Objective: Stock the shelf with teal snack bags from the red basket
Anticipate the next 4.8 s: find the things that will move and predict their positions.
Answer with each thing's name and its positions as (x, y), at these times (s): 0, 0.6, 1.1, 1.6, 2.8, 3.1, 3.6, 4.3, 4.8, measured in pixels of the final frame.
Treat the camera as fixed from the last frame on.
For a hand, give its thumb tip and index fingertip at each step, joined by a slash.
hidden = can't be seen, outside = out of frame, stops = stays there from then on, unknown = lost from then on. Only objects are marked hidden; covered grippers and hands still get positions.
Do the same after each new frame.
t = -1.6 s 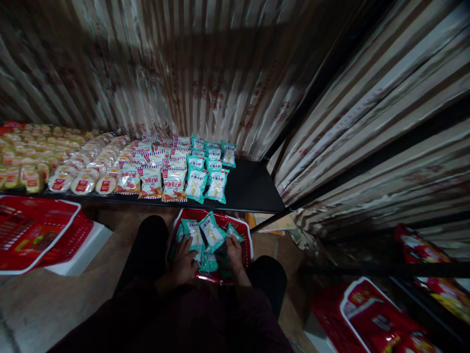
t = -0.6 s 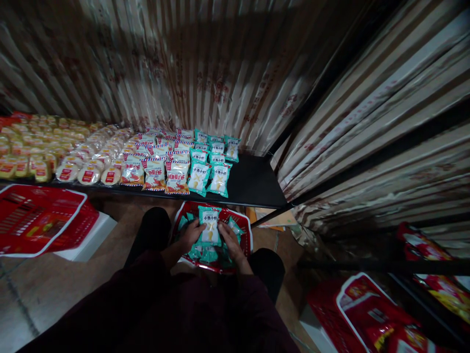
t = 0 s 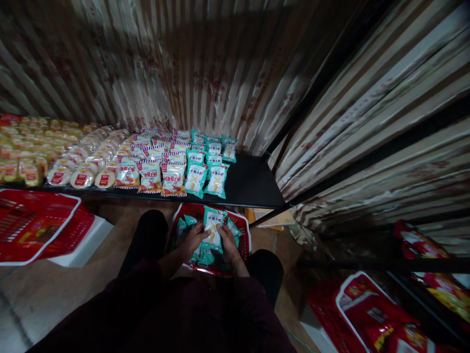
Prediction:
teal snack bag: (213, 227) (214, 226) (215, 226) (221, 226) (214, 220) (217, 218) (222, 211) (235, 184) (242, 172)
left hand: (214, 230)/(211, 225) (213, 225)/(211, 225) (211, 223)/(212, 224) (211, 222)/(213, 219) (218, 221)/(218, 216) (221, 217)/(221, 216) unknown
right hand: (217, 225)/(216, 225) (221, 223)/(218, 224) (223, 224)/(219, 223) (228, 223)/(227, 219) (226, 225)/(225, 219) (227, 225)/(230, 217) (236, 217)/(234, 210) (246, 191)/(243, 187) (248, 182)/(250, 171)

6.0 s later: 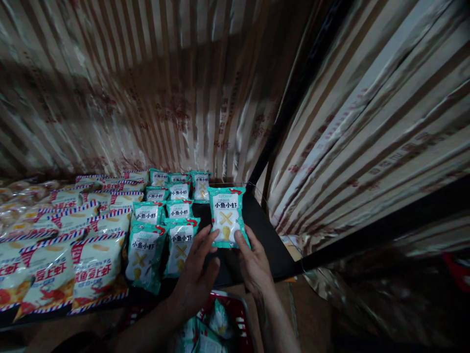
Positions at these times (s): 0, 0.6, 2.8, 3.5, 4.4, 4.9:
teal snack bag: (227, 217) (224, 215) (211, 190) (204, 192) stops
left hand: (216, 258)/(218, 234) (215, 259)/(217, 234) (214, 201)/(212, 194) (212, 204)/(208, 197) unknown
right hand: (237, 231)/(234, 221) (234, 232)/(235, 219) (215, 202)/(218, 199) (212, 208)/(212, 203) (209, 185)/(211, 185) (206, 185)/(208, 186)

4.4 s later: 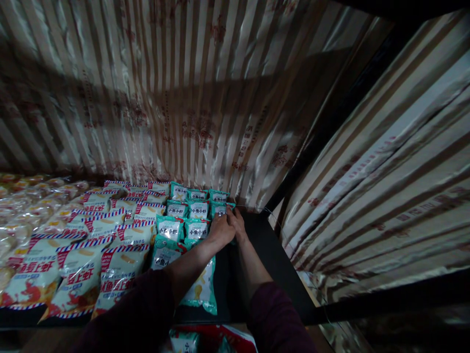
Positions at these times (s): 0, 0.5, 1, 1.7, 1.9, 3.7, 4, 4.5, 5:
teal snack bag: (222, 214) (220, 214) (221, 215) (218, 224) stops
right hand: (227, 207)/(228, 206) (225, 207)/(225, 207) (230, 208)/(230, 209) (255, 289)/(244, 273) outside unknown

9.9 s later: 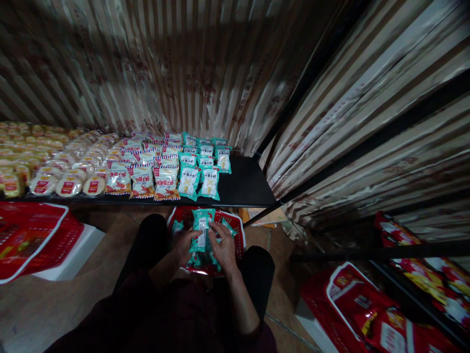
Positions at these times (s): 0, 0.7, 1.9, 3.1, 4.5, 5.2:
teal snack bag: (202, 230) (215, 230) (224, 226) (236, 203) (237, 172) (231, 165)
left hand: (203, 233)/(205, 226) (206, 230)/(211, 226) (223, 224)/(222, 223) (233, 200)/(232, 203) (236, 186)/(230, 175) (237, 181)/(231, 172)

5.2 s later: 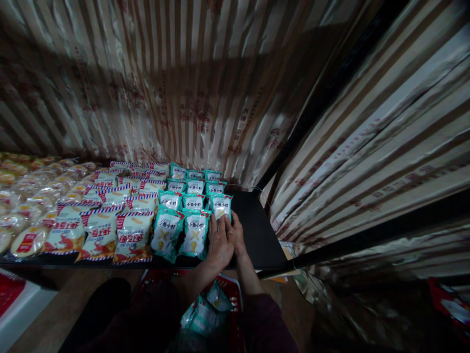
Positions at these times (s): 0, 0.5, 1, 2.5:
left hand: (230, 233)/(222, 217) (229, 235)/(220, 218) (228, 236)/(219, 219) (232, 270)/(228, 248)
right hand: (226, 216)/(225, 210) (224, 216)/(223, 209) (224, 218)/(225, 210) (232, 247)/(233, 236)

